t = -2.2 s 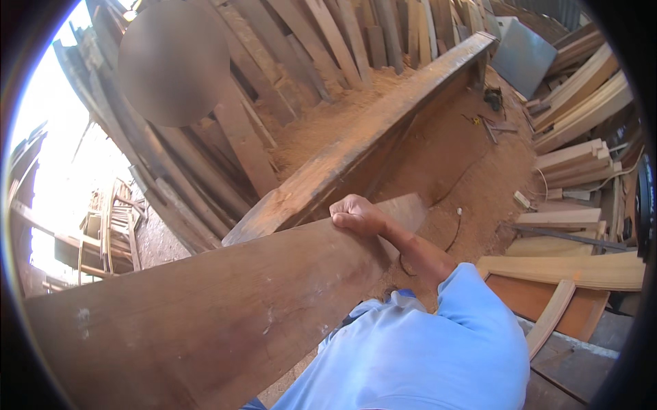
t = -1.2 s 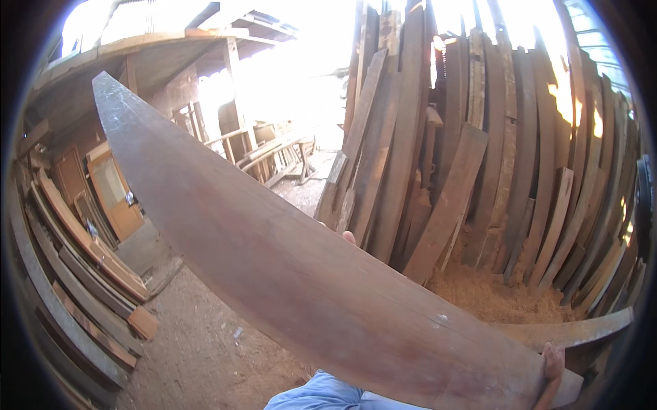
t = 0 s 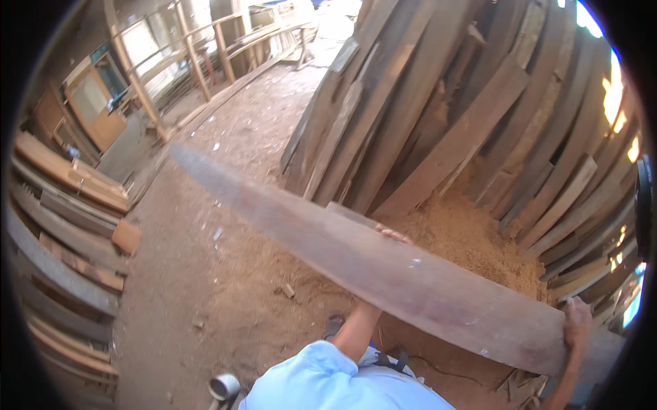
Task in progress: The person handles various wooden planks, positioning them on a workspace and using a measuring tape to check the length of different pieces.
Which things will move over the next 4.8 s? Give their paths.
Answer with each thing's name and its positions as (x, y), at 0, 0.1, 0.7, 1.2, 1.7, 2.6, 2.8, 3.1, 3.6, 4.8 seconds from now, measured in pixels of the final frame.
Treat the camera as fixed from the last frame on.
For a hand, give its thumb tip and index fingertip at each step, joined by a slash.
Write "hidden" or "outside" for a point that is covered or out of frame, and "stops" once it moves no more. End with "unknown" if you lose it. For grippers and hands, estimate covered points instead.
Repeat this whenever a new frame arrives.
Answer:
long wide reddish-brown plank: (395, 275) (411, 276) (465, 333) (526, 337) (572, 338) (515, 326) (498, 321) (469, 323) (456, 322) (448, 320)
right hand: (571, 301)/(572, 307) (558, 317)/(561, 318) (539, 379)/(540, 360) (554, 357)/(555, 351) (576, 344)/(579, 339) (574, 345)/(566, 332) (538, 317)/(540, 302) (532, 331)/(535, 321) (526, 331)/(530, 326) (542, 327)/(545, 327)

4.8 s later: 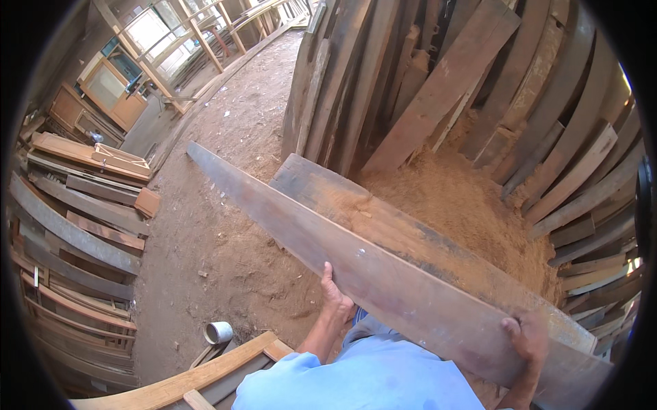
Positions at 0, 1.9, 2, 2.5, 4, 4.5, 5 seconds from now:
long wide reddish-brown plank: (380, 282) (374, 238) (378, 236) (387, 256) (418, 247) (444, 268) (452, 280)
left hand: (329, 260)/(343, 254) (350, 223)/(350, 225) (358, 227)/(356, 228) (445, 281)/(439, 284) (377, 221)/(386, 216) (366, 240)/(392, 225) (401, 271)/(424, 255)
right hand: (506, 324)/(514, 325) (474, 271)/(481, 277) (480, 271)/(485, 277) (517, 299)/(521, 297) (494, 280)/(494, 279) (484, 295)/(489, 283) (501, 317)/(513, 303)

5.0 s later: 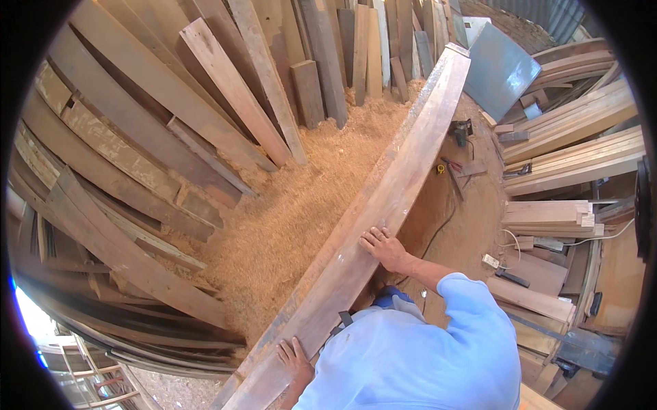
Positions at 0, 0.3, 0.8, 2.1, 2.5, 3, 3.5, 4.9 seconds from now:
long wide reddish-brown plank: (328, 292) (333, 293) (348, 277) (422, 148) stops
yellow and black tape measure: (440, 168) (440, 168) (440, 168) (440, 168) (440, 168) (440, 172) (438, 188) (478, 150)
left hand: (306, 358)/(292, 338) (310, 350)/(293, 335) (327, 279)/(315, 270) (410, 143)/(400, 130) (400, 146)/(394, 148) (414, 126)/(401, 134) (408, 138)/(399, 141) (416, 123)/(414, 126)
right hand: (378, 254)/(365, 238) (382, 261)/(367, 243) (390, 234)/(391, 242) (468, 202)/(468, 207) (452, 187)/(454, 189) (439, 175)/(440, 170) (437, 188)/(437, 191) (475, 153)/(478, 155)

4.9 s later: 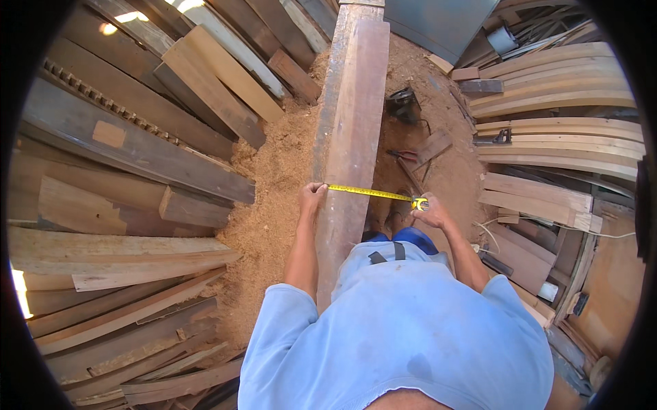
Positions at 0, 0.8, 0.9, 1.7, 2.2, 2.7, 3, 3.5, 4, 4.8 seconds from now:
left hand: (325, 185)/(324, 187) (324, 184)/(323, 187) (324, 183)/(323, 186) (324, 182)/(323, 184) (324, 182)/(323, 184) (324, 183)/(324, 185) (324, 183)/(323, 185) (324, 205)/(318, 211) (326, 204)/(317, 209) (335, 211)/(312, 215)
right hand: (413, 213)/(421, 202) (413, 217)/(421, 201) (412, 216)/(416, 201) (413, 210)/(406, 192) (412, 210)/(405, 192) (413, 210)/(406, 193) (411, 210)/(407, 194) (410, 215)/(407, 202) (424, 207)/(422, 197) (368, 143)/(359, 122)

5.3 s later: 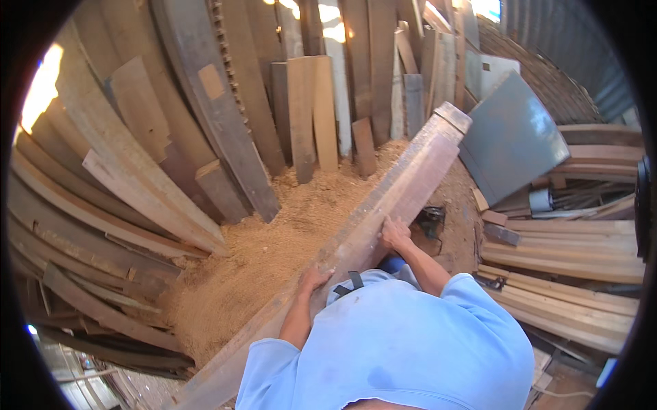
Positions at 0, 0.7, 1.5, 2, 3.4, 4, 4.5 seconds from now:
long wide reddish-brown plank: (318, 292) (331, 285) (317, 310) stops
yellow and black tape measure: hidden (385, 236) (385, 236) (385, 236) (383, 226) (375, 208) (335, 275)
short light-coloured board: (301, 118) (301, 118) (304, 121) (324, 197) (293, 298) (310, 302) (303, 306)
left hand: (334, 274)/(317, 266) (331, 268)/(318, 267) (337, 279)/(314, 283) (319, 243)/(310, 251) (286, 315)/(281, 314) (313, 318)/(317, 318) (333, 279)/(337, 278)
right hand: (382, 238)/(387, 223) (370, 191)/(371, 170) (307, 81)/(301, 67) (330, 203)/(316, 200) (392, 236)/(392, 214) (385, 207)/(380, 205) (344, 269)/(344, 264)

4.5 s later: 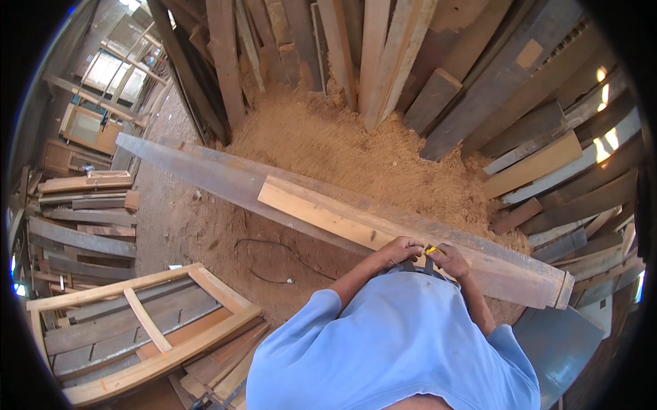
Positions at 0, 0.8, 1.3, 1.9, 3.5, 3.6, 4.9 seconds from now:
yellow and black tape measure: (432, 251) (451, 277) (417, 239) (480, 272) (496, 274) (496, 273) (499, 282)
short light-coloured board: (344, 220) (344, 220) (344, 220) (344, 220) (344, 220) (344, 220) (462, 198)
left hand: (421, 249)/(420, 251) (285, 223)/(286, 224) (356, 239)/(346, 219) (348, 243)/(339, 220) (366, 247)/(378, 212) (367, 247)/(378, 212) (444, 214)/(456, 171)
right hand: (432, 254)/(433, 251) (450, 284)/(446, 275) (416, 242)/(415, 234) (476, 278)/(476, 265) (488, 273)/(499, 267) (488, 272)/(501, 267) (547, 249)/(550, 236)

